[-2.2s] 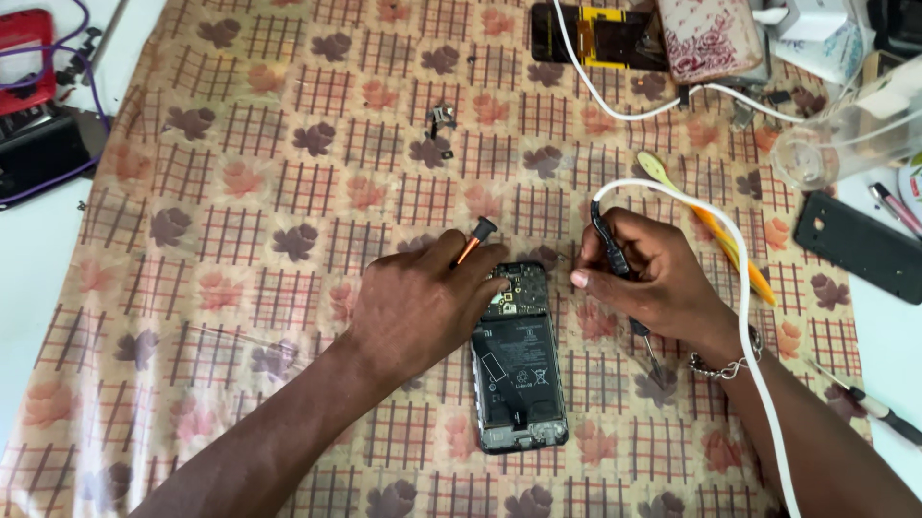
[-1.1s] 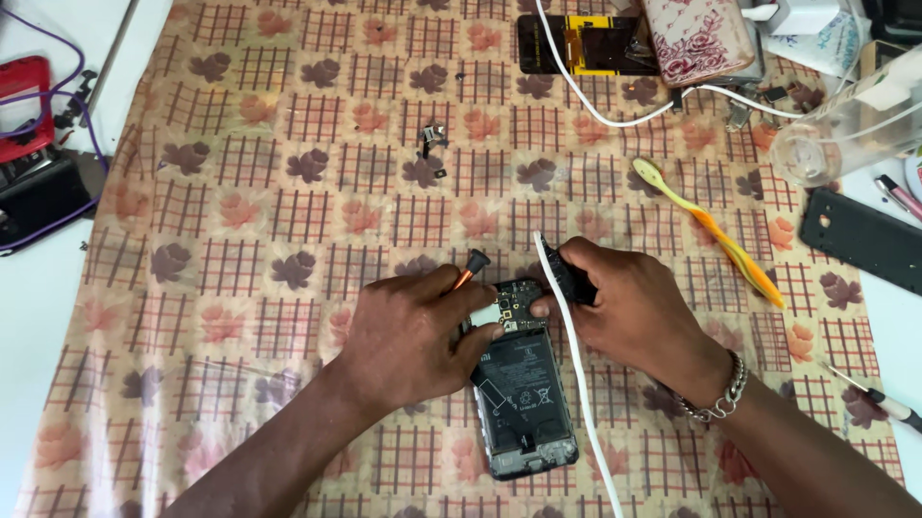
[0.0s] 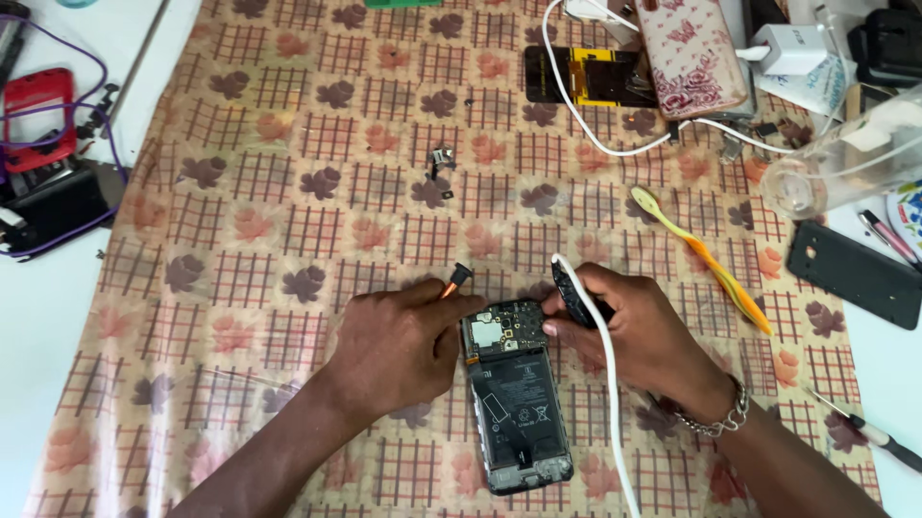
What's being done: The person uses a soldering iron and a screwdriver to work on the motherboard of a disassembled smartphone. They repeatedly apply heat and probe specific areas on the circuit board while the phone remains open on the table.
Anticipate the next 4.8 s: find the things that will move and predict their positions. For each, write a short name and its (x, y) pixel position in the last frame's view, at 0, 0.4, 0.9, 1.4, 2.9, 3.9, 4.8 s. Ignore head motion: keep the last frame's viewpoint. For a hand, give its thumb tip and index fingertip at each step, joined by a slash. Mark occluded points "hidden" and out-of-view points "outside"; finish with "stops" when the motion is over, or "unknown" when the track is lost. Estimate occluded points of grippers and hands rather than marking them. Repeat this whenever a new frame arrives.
black soldering iron with white cord: (579, 301) (579, 304) (561, 308) (554, 309) (624, 258) stops
left hand: (442, 326)/(477, 303) (439, 326)/(477, 306) (443, 334)/(473, 309) (462, 354)/(477, 313) (468, 310)/(418, 207) (474, 316)/(436, 213) (465, 305)/(419, 208)
right hand: (547, 335)/(550, 313) (547, 340)/(551, 317) (536, 335)/(549, 308) (527, 334)/(551, 305) (694, 212)/(641, 236) stops

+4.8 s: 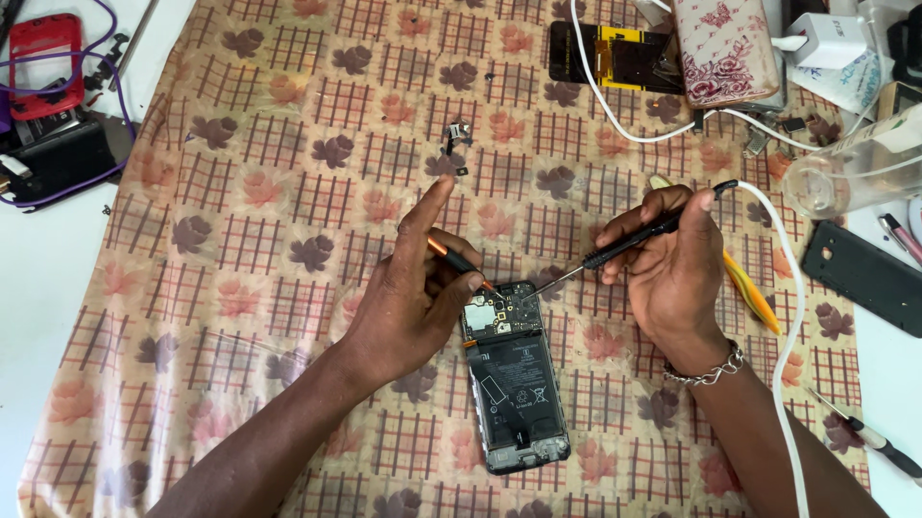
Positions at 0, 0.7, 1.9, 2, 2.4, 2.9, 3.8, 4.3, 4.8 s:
orange and black screwdriver: (457, 260) (459, 268) (435, 253) (435, 253) (451, 264) stops
left hand: (476, 282)/(435, 181) (481, 290)/(451, 201) (466, 266)/(386, 171) (468, 265)/(387, 171) (479, 279)/(420, 180) (480, 279)/(424, 180) stops
right hand: (716, 198)/(651, 224) (719, 201)/(645, 226) (718, 201)/(649, 222) (718, 200)/(648, 221) (714, 199)/(644, 219) (713, 197)/(645, 218) (714, 196)/(644, 215) (695, 194)/(653, 199) (666, 207)/(660, 204)

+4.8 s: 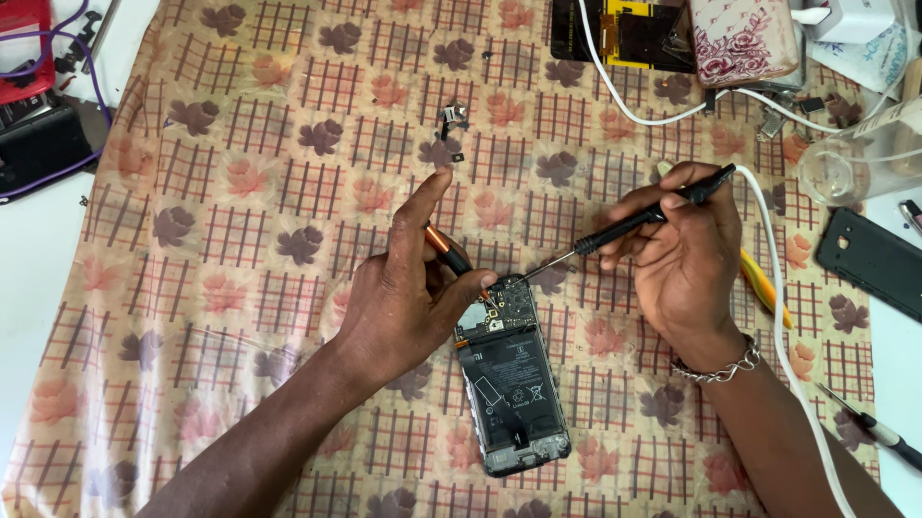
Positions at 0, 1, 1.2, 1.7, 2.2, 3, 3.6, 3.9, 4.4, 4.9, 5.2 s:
black soldering iron with white cord: (627, 224) (599, 235) (595, 232) (636, 232) (628, 246) (630, 255) (622, 257) (622, 234) (654, 223) stops
orange and black screwdriver: (454, 259) (453, 250) (456, 250) (404, 240) (440, 273) (439, 246) (403, 218) (429, 229) stops
opened smartphone with exposed battery: (510, 377) (501, 386) (502, 386) (497, 384) (500, 385) (505, 350) stops
left hand: (484, 281)/(429, 173) (476, 274)/(443, 176) (475, 273)/(440, 176) (420, 254)/(383, 156) (437, 286)/(433, 269) (458, 265)/(471, 246) (380, 210)/(382, 166) (405, 208)/(398, 163) (428, 228)/(410, 196) stops
right hand: (676, 199)/(670, 195) (645, 222)/(646, 206) (642, 220)/(641, 200) (680, 189)/(651, 191) (664, 195)/(627, 174) (680, 190)/(643, 164) (666, 212)/(634, 187) (680, 200)/(657, 175) (722, 204)/(707, 178) (730, 203)/(717, 176) (735, 205)/(721, 178)

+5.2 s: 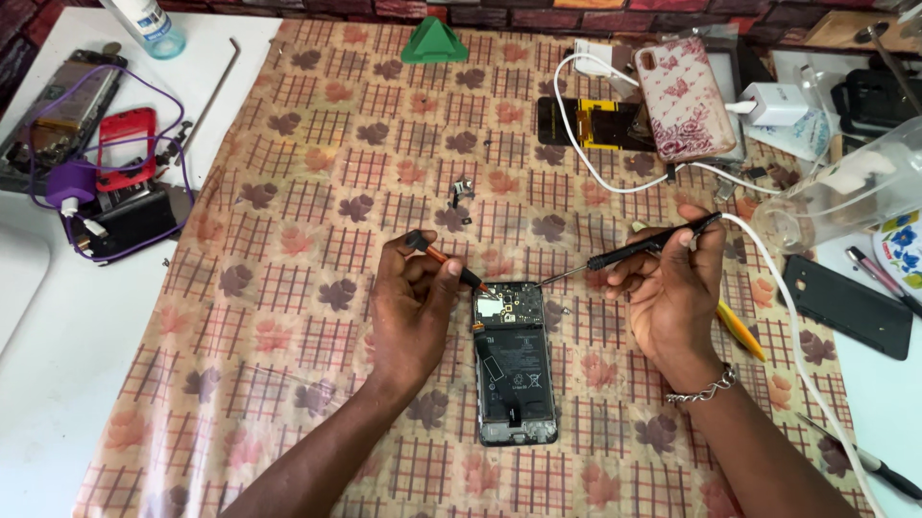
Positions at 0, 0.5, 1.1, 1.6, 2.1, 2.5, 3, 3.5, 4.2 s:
black soldering iron with white cord: (630, 249) (630, 249) (630, 248) (628, 247) (628, 248) (627, 248) (626, 248) (612, 241) (598, 250)
right hand: (691, 234)/(677, 215) (690, 233)/(678, 214) (690, 232)/(675, 217) (684, 231)/(671, 219) (685, 231)/(674, 214) (684, 231)/(673, 215) (682, 230)/(671, 213) (659, 234)/(651, 227) (623, 244)/(641, 229)

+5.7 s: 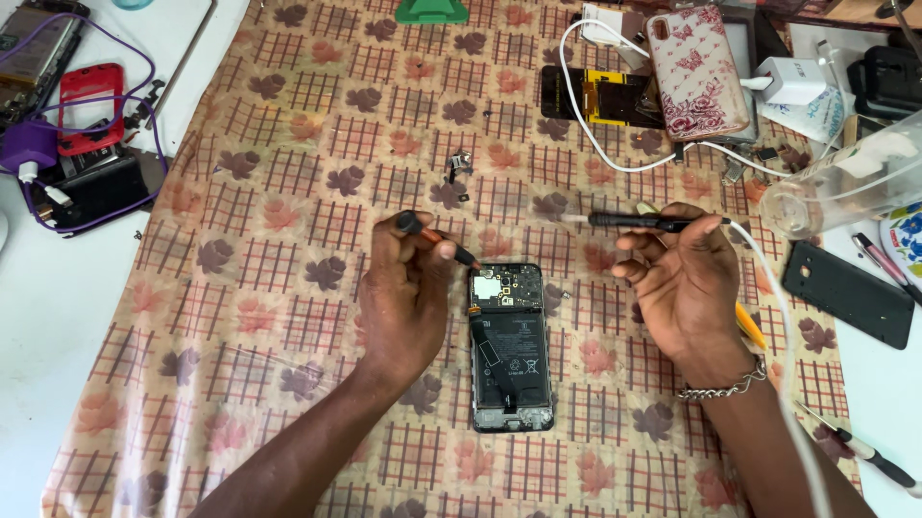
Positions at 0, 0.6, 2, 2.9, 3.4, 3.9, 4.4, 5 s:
black soldering iron with white cord: (634, 220) (638, 248) (647, 250) (640, 251) (634, 253) (630, 252) stops
left hand: (441, 242)/(424, 222) (441, 242)/(422, 215) (453, 250)/(438, 228) (455, 252)/(438, 230) (459, 254)/(440, 229) stops
right hand: (706, 202)/(661, 209) (691, 205)/(659, 221) (702, 209)/(681, 215) (692, 206)/(665, 221) (684, 213)/(660, 221) (681, 215)/(656, 224) stops

